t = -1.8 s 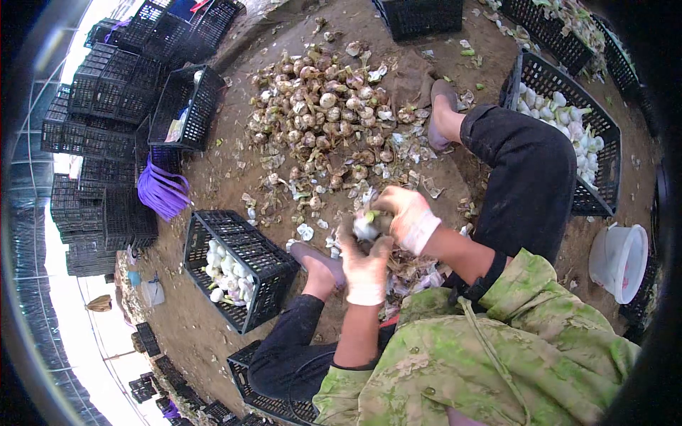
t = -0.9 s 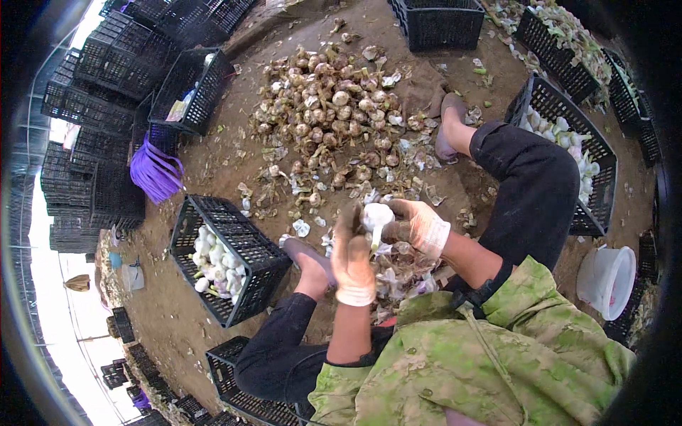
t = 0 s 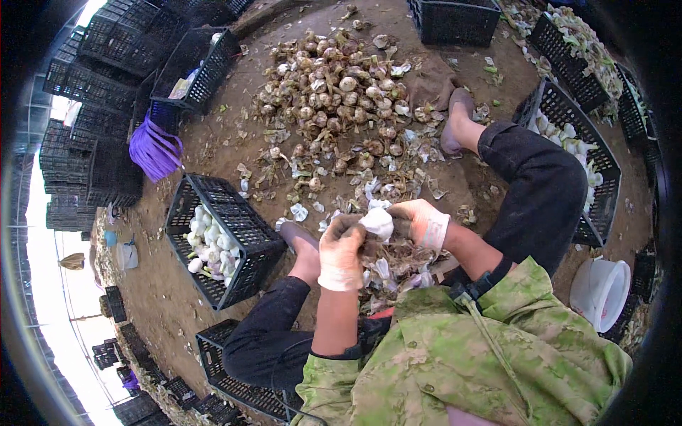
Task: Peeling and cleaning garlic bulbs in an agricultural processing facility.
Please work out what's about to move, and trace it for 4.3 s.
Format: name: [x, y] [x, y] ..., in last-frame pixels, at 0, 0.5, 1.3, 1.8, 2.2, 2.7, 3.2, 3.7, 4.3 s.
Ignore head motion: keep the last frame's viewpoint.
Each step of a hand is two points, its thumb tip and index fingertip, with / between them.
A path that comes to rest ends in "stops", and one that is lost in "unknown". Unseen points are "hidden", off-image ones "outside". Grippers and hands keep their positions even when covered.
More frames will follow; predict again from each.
garlic bulb: [377, 224] [381, 207] [397, 200] [572, 140] hidden hidden hidden hidden hidden
garlic bulb: hidden hidden hidden hidden hidden [399, 109] [372, 205] [371, 221] [365, 223]
left hand: [360, 229]/[359, 219] [375, 235]/[356, 212] [387, 196]/[382, 192] [367, 177]/[364, 175] [390, 125]/[376, 110] [387, 109]/[385, 101] [391, 217]/[355, 181] [376, 230]/[356, 201] [373, 224]/[355, 206]
right hand: [390, 230]/[381, 218] [388, 217]/[375, 206] [401, 218]/[389, 202] [513, 141]/[500, 119] [405, 173]/[398, 170] [428, 151]/[426, 150] [386, 194]/[381, 187] [375, 204]/[374, 199] [379, 224]/[374, 214]

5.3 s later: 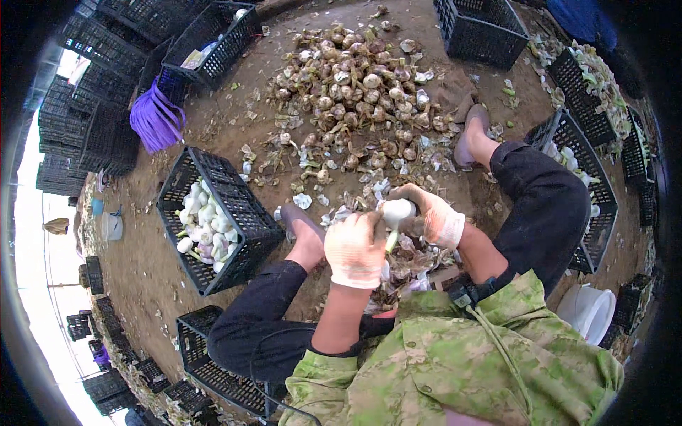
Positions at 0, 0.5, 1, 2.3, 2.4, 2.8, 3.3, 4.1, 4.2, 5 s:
black plastic crate of peeled garlic: [578, 183] [578, 183] [578, 183] [566, 192] [565, 195] [551, 218] [545, 227] [545, 119] [538, 106] [537, 107]
left hand: [377, 224]/[376, 220] [357, 226]/[352, 217] [395, 252]/[374, 210] [379, 181]/[379, 172] [377, 177]/[373, 174] [377, 167]/[371, 167] [444, 160]/[441, 161] [503, 87]/[486, 80] [501, 77]/[485, 72] [392, 191]/[377, 174]
right hand: [397, 229]/[392, 202] [403, 228]/[389, 202] [409, 232]/[393, 219] [531, 195]/[530, 187] [530, 198]/[529, 193] [524, 256]/[525, 248] [600, 268]/[601, 271] [624, 166]/[624, 156] [628, 174]/[628, 165] unknown

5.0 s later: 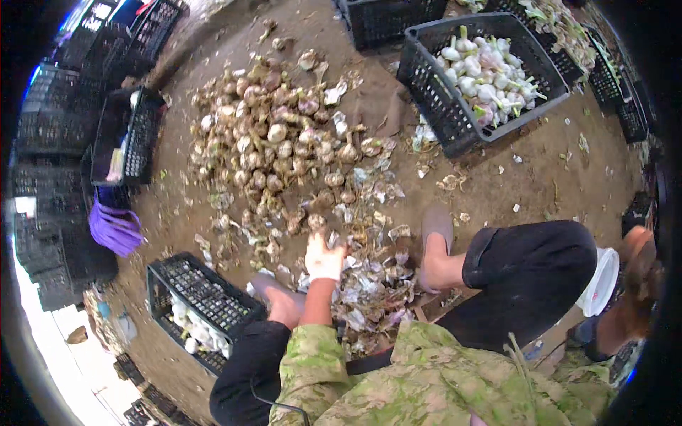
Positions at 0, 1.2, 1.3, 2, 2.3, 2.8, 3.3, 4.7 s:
garlic bulb: hidden [341, 270] [343, 272] [332, 286] [326, 286] [322, 298] [351, 268] [336, 285]
left hand: [342, 242]/[322, 228] [349, 284]/[319, 265] [350, 286]/[319, 268] [326, 316]/[312, 288] [350, 318]/[305, 290] [327, 341]/[299, 309] [323, 324]/[316, 321] [328, 322]/[315, 302]

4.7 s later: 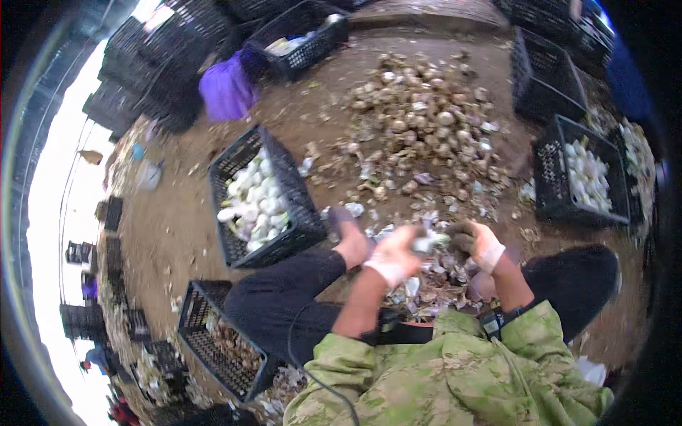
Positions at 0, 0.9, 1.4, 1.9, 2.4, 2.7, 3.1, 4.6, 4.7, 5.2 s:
garlic bulb: [426, 243] [588, 172] hidden hidden hidden hidden hidden hidden hidden hidden
garlic bulb: hidden hidden [451, 129] [467, 225] [447, 236] [451, 239] [482, 202] [432, 227] [437, 225] [467, 237]
left hand: [418, 256]/[419, 233] [441, 154]/[432, 136] [447, 133]/[449, 119] [468, 236]/[467, 203] [442, 223]/[445, 216] [458, 236]/[449, 213] [455, 223]/[441, 201] [415, 202]/[430, 198] [437, 215]/[428, 195] [455, 226]/[455, 214]
right hand: [455, 240]/[448, 233] [534, 204]/[522, 197] [494, 211]/[486, 208] [476, 215]/[472, 215] [466, 233]/[465, 226] [459, 247]/[459, 235] [483, 225]/[480, 220] [494, 220]/[484, 219] [498, 223]/[489, 221] [460, 254]/[460, 224]

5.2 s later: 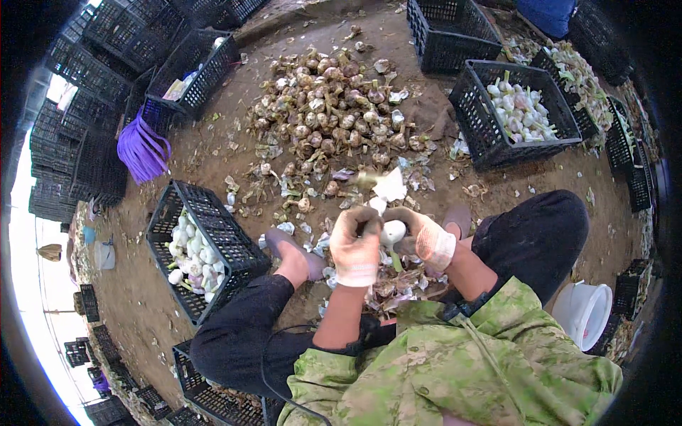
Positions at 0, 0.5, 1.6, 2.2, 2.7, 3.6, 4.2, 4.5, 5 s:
garlic bulb: [393, 230] [379, 242] hidden hidden hidden hidden hidden hidden hidden
garlic bulb: hidden hidden hidden [357, 200] [349, 246] [283, 245] hidden hidden hidden
left hand: [376, 224]/[370, 212] [392, 254]/[378, 220] [381, 194]/[377, 186] [356, 238]/[325, 215] [354, 257]/[341, 241] [286, 242]/[280, 237] [340, 200]/[328, 190] [379, 173]/[378, 156] [386, 202]/[373, 181]
right hand: [390, 250]/[382, 218] [396, 243]/[373, 228] [408, 210]/[412, 187] [365, 177]/[348, 184] [369, 213]/[355, 217] [372, 211]/[368, 210] [373, 232]/[370, 226] [395, 223]/[391, 222] [396, 195]/[395, 197]

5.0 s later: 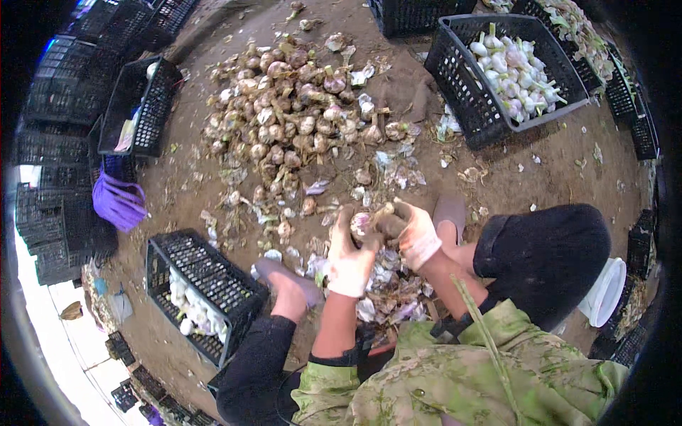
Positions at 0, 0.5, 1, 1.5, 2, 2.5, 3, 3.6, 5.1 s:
garlic bulb: [362, 224] [358, 277] [354, 291] [358, 291] [354, 292] [352, 266] [360, 278] [375, 277] hidden
left hand: [367, 229]/[347, 207] [371, 287]/[343, 266] [356, 288]/[339, 278] [350, 289]/[351, 279] [351, 300]/[330, 281] [353, 262]/[327, 242] [333, 267]/[330, 249] [372, 298]/[354, 281] [330, 230]/[325, 222]
right hand: [377, 219]/[378, 218] [363, 264]/[363, 260] [362, 280]/[352, 261] [367, 287]/[363, 275] [367, 283]/[362, 273] [375, 240]/[367, 231] [369, 257]/[362, 253] [378, 288]/[371, 258] [410, 239]/[389, 222]

